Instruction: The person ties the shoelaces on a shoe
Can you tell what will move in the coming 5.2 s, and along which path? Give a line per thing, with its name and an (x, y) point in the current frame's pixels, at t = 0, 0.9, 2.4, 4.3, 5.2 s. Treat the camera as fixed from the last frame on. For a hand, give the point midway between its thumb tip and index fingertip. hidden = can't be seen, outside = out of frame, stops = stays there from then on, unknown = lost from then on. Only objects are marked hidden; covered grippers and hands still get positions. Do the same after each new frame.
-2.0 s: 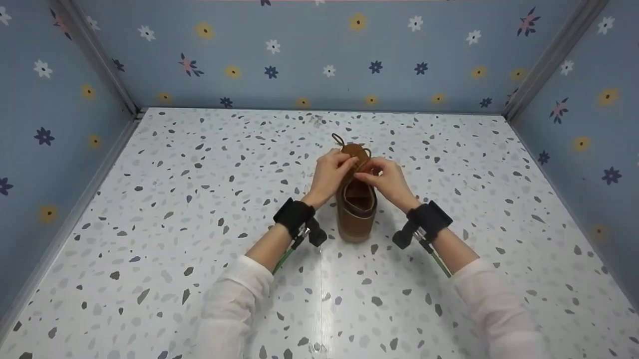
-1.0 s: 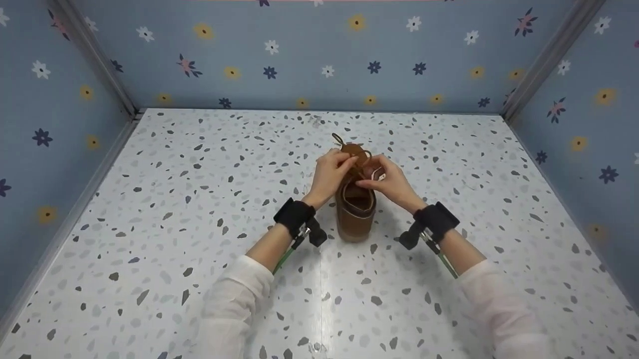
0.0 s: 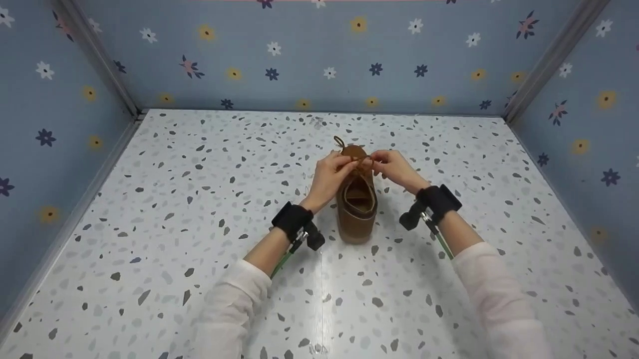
right hand: (359, 159) (346, 161) (345, 161) (364, 151) (382, 150)

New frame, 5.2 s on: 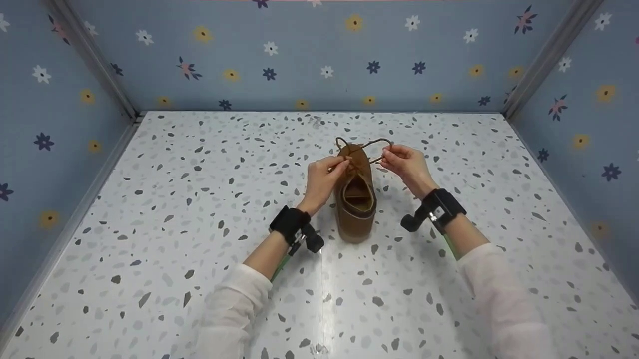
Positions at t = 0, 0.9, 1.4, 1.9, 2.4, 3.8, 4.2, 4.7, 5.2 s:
left hand: (340, 156) (338, 155) (335, 156) (334, 156) (332, 159) (327, 165) stops
right hand: (381, 149) (388, 152) (395, 154) (402, 154) (409, 155) (428, 158) (432, 157) stops

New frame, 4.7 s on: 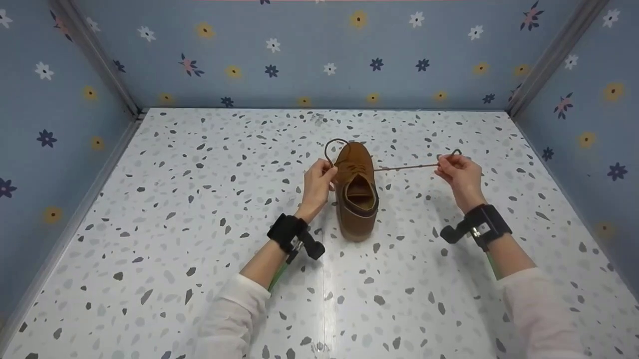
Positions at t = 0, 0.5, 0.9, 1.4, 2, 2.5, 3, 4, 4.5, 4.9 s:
brown shoelace: (366, 170) (366, 169) (367, 169) (367, 170) (367, 169) (366, 169) (366, 168) (367, 166) (369, 160) (359, 148)
right hand: (437, 156) (437, 156) (438, 157) (434, 155) (430, 153) (424, 151) (420, 147) (409, 121) (380, 105) (348, 105)

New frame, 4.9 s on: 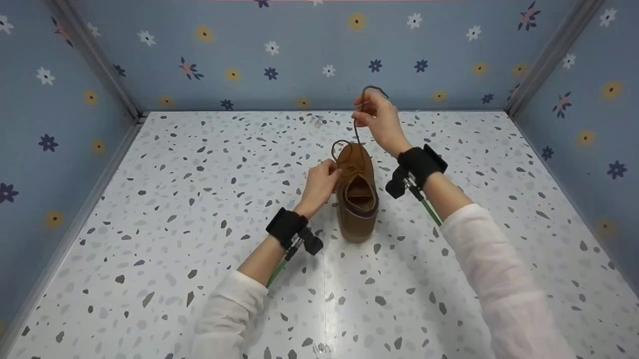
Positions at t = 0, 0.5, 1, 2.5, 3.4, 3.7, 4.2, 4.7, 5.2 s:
brown shoelace: (358, 150) (352, 154) (352, 166) stops
right hand: (348, 106) (324, 117) (305, 136) (350, 148) (343, 164) (342, 165) (344, 164) (346, 159) (348, 155)

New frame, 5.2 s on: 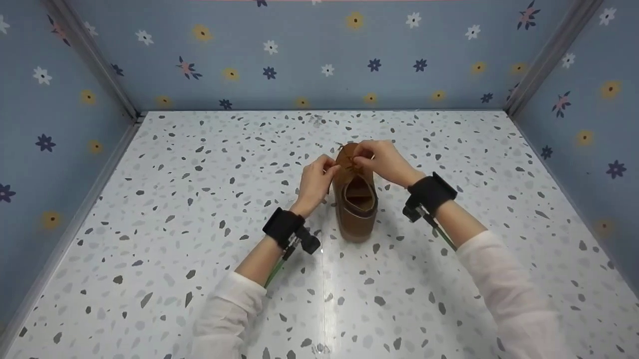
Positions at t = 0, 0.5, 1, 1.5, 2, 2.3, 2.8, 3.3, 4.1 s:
left hand: (330, 162) (329, 163) (330, 173) (331, 184) (332, 187) (332, 187) (328, 172) (342, 174) (374, 186)

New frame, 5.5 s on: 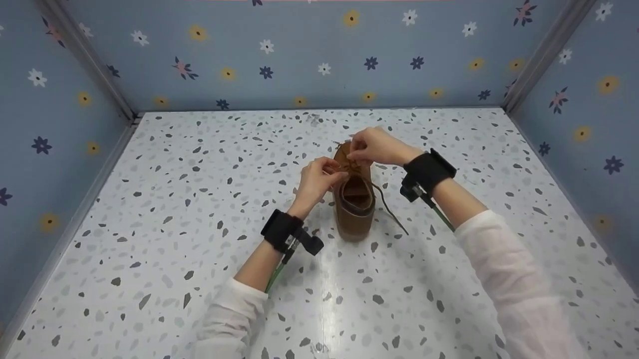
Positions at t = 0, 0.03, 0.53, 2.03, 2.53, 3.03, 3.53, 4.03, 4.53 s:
left hand: (335, 165) (335, 165) (342, 164) (348, 156) stops
right hand: (344, 153) (344, 153) (345, 153) (339, 153) (337, 145) (355, 151) (362, 156) (363, 167) (363, 173)

